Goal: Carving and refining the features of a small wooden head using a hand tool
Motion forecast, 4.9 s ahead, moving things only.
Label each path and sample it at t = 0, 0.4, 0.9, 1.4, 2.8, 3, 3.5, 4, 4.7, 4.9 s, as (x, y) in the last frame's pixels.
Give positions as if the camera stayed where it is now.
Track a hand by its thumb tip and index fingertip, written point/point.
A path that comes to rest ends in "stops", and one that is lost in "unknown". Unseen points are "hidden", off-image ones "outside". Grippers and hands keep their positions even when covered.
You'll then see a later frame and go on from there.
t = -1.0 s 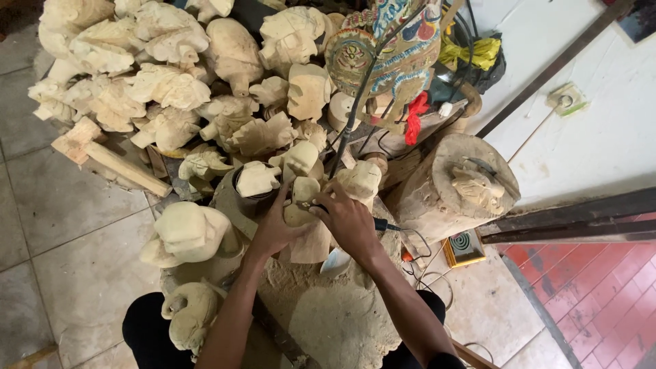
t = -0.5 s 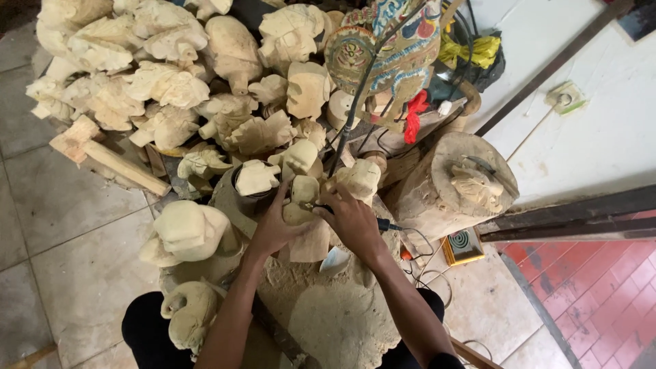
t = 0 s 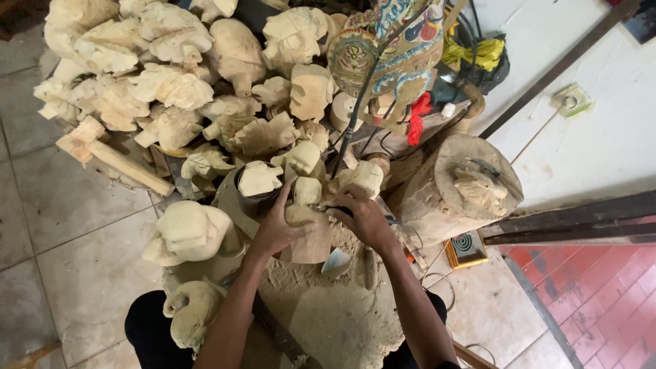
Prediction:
corded rotary carving tool: (357, 214) (351, 213) (354, 217) (352, 217) (347, 218) (345, 217) (344, 217) (341, 218) stops
right hand: (327, 211)/(331, 203) (327, 208)/(327, 202) (328, 212)/(329, 205) (323, 214)/(327, 209) (318, 215)/(325, 211) (318, 214)/(322, 212) (315, 213)/(322, 210) (312, 214)/(318, 212) (311, 213)/(316, 209) (307, 213)/(314, 211)

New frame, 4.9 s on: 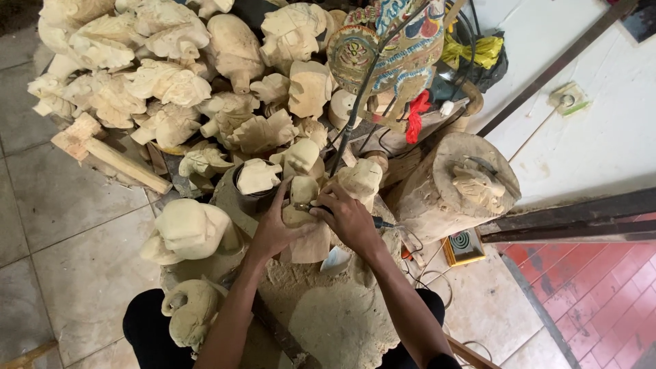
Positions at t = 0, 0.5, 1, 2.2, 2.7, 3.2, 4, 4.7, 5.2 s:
corded rotary carving tool: (340, 213) (347, 214) (347, 215) (343, 214) (342, 218) (342, 223) (346, 225) (347, 218) (349, 219)
left hand: (320, 224)/(293, 173) (321, 225)/(295, 172) (319, 224)/(292, 174) (318, 225)/(291, 174) (316, 229)/(289, 177) (316, 240)/(291, 182) (314, 237)/(291, 182) stops
right hand: (308, 211)/(315, 209) (321, 210)/(324, 207) (319, 210)/(324, 207) (319, 207)/(327, 203) (322, 210)/(321, 204) (322, 213)/(321, 203) (328, 214)/(329, 206) (333, 205)/(331, 198) (336, 212)/(340, 200)

